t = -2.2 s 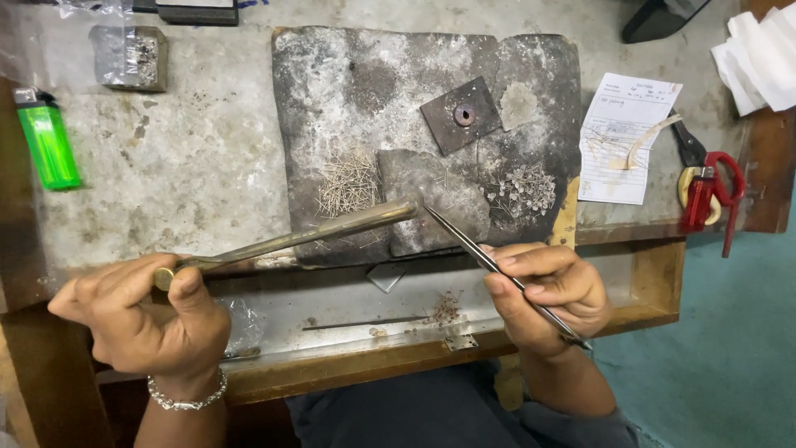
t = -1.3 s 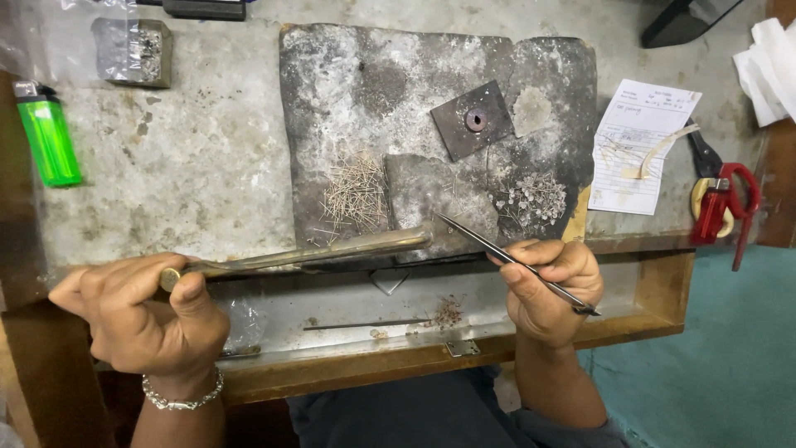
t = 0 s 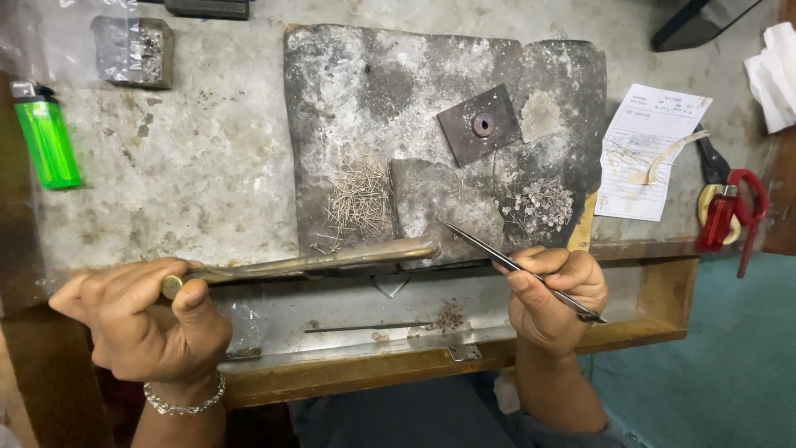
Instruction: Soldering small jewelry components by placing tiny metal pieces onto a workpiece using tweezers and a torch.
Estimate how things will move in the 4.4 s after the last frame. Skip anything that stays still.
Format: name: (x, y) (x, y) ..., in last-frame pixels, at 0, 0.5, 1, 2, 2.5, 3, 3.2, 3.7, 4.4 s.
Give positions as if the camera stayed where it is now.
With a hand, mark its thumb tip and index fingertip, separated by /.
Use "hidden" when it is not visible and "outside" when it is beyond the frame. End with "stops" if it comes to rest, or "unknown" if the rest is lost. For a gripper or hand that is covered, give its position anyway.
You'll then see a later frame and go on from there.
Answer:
left hand: (184, 278)/(185, 277) (189, 276)/(185, 272) (192, 284)/(182, 278) (189, 282)/(180, 276) (191, 281)/(184, 276) (192, 283)/(185, 275) (191, 282)/(185, 275) (192, 282)/(186, 275) (174, 288)/(158, 277)

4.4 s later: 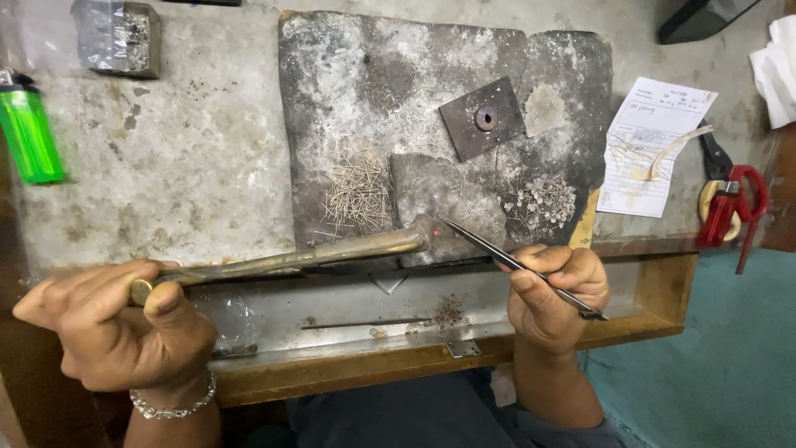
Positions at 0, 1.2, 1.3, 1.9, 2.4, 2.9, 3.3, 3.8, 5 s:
steel tweezers: (524, 270) (558, 353) (561, 347) (515, 269) (523, 270) stops
left hand: (163, 290)/(146, 278) (178, 290)/(165, 275) (176, 286)/(162, 278) (173, 280)/(162, 274) (181, 282)/(167, 276) (165, 286)/(149, 279) (166, 286)/(149, 279) (183, 286)/(165, 275) (183, 279)/(162, 271)
right hand: (520, 278)/(553, 279) (557, 353)/(584, 359) (562, 346)/(590, 352) (510, 271)/(540, 273) (515, 273)/(545, 277) stops

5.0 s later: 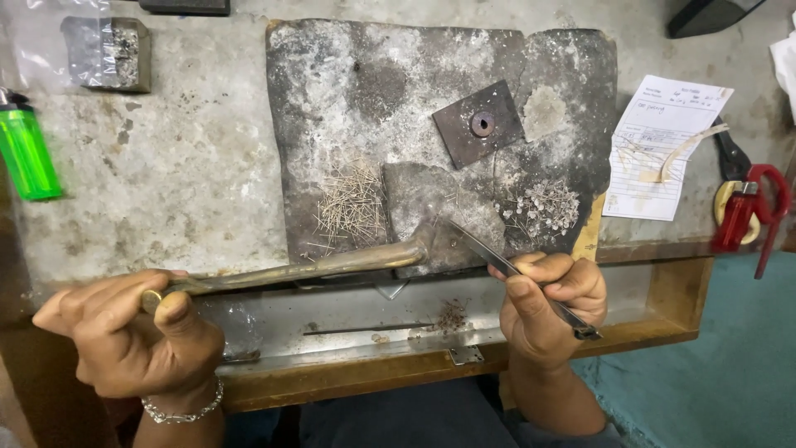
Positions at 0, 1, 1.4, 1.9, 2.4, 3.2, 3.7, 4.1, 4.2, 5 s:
brass soldering torch: (289, 274) (282, 266) (279, 264) (271, 270) (274, 270) (271, 268) (272, 269) (288, 268) (300, 270) (304, 284)
steel tweezers: (522, 280) (529, 286) (538, 291) (559, 278) (560, 272) (526, 291) (538, 301) (535, 313) (526, 329) (529, 294)
left hand: (172, 299)/(155, 289) (153, 299)/(142, 292) (155, 300)/(141, 293) (142, 307)/(131, 299) (145, 308)/(132, 303) (141, 307)/(128, 300) (143, 308)/(131, 301) (172, 299)/(160, 295) (174, 290)/(176, 301) (180, 314)/(173, 302)
right hand: (518, 286)/(551, 294) (528, 290)/(557, 299) (537, 294)/(567, 303) (568, 272)/(588, 287) (564, 262)/(588, 283) (533, 288)/(552, 297) (523, 303)/(562, 308) (522, 319)/(562, 330) (514, 334)/(552, 343) (530, 298)/(557, 308)

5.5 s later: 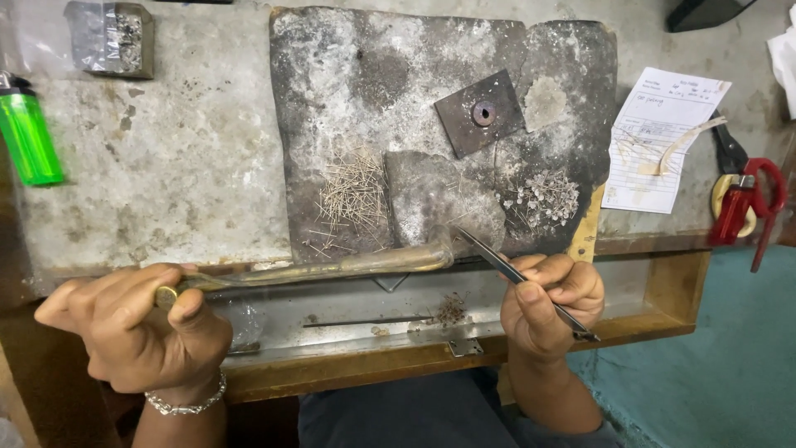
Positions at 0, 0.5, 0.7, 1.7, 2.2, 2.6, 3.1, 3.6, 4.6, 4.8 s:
brass soldering torch: (310, 273) (311, 272) (312, 272) (298, 271) (280, 264) (280, 259) (277, 251) (281, 254) (288, 264) (288, 263)
steel tweezers: (527, 285) (528, 285) (526, 284) (528, 285) (527, 283) (547, 347) (553, 352) (535, 300) (530, 288) (530, 287)
left hand: (185, 296)/(178, 282) (189, 295)/(175, 284) (191, 295)/(175, 282) (171, 299)/(158, 289) (150, 299)/(139, 290) (157, 300)/(140, 292) (157, 297)/(147, 286) (144, 274)/(155, 280) (163, 286)/(163, 281) (169, 287)/(168, 280)
right hand: (527, 288)/(553, 296) (526, 288)/(551, 297) (527, 288)/(552, 298) (526, 288)/(553, 298) (528, 288)/(555, 296) (528, 341)/(562, 347) (539, 364)/(575, 372) (525, 310)/(564, 318) (522, 292)/(556, 295) (521, 290)/(558, 294)

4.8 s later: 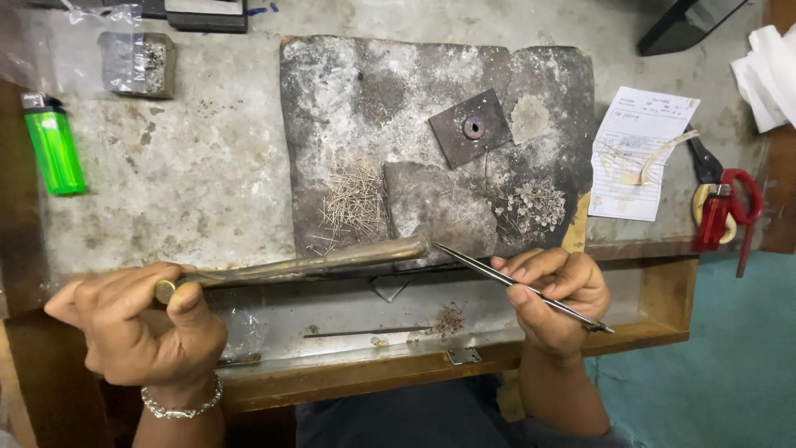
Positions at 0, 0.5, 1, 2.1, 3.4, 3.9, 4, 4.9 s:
steel tweezers: (524, 289) (543, 280) (539, 298) (532, 273) (526, 272) stops
left hand: (186, 285)/(183, 282) (171, 288)/(161, 282) (171, 281)/(167, 281) (178, 288)/(179, 284) (190, 285)/(188, 288) (188, 289)/(180, 281) (189, 287)/(187, 283) (193, 288)/(187, 286)
right hand: (515, 293)/(549, 294) (534, 282)/(568, 290) (524, 302)/(554, 309) (530, 273)/(557, 277) (525, 277)/(550, 278) stops

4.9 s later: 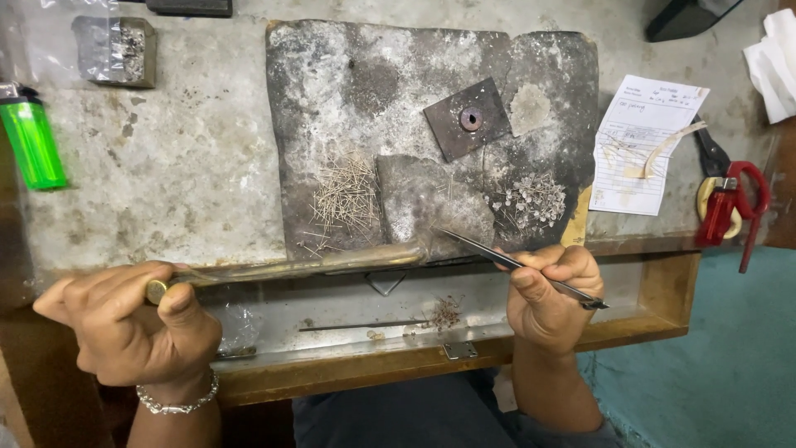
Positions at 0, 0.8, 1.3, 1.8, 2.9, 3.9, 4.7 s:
brass soldering torch: (290, 269) (293, 270) (295, 269) (291, 265) (278, 257) stops
steel tweezers: (522, 268) (523, 269) (523, 269) (521, 267) (522, 358) (535, 312) (582, 285)
left hand: (175, 288)/(173, 285) (175, 285)/(179, 284) (179, 284)/(181, 287) (176, 285)/(171, 283) (153, 295)/(142, 286) stops
right hand: (522, 276)/(546, 273) (521, 276)/(546, 274) (521, 277)/(545, 273) (522, 275)/(545, 274) (497, 349)/(516, 362) (516, 313)/(547, 321) (583, 283)/(605, 290)

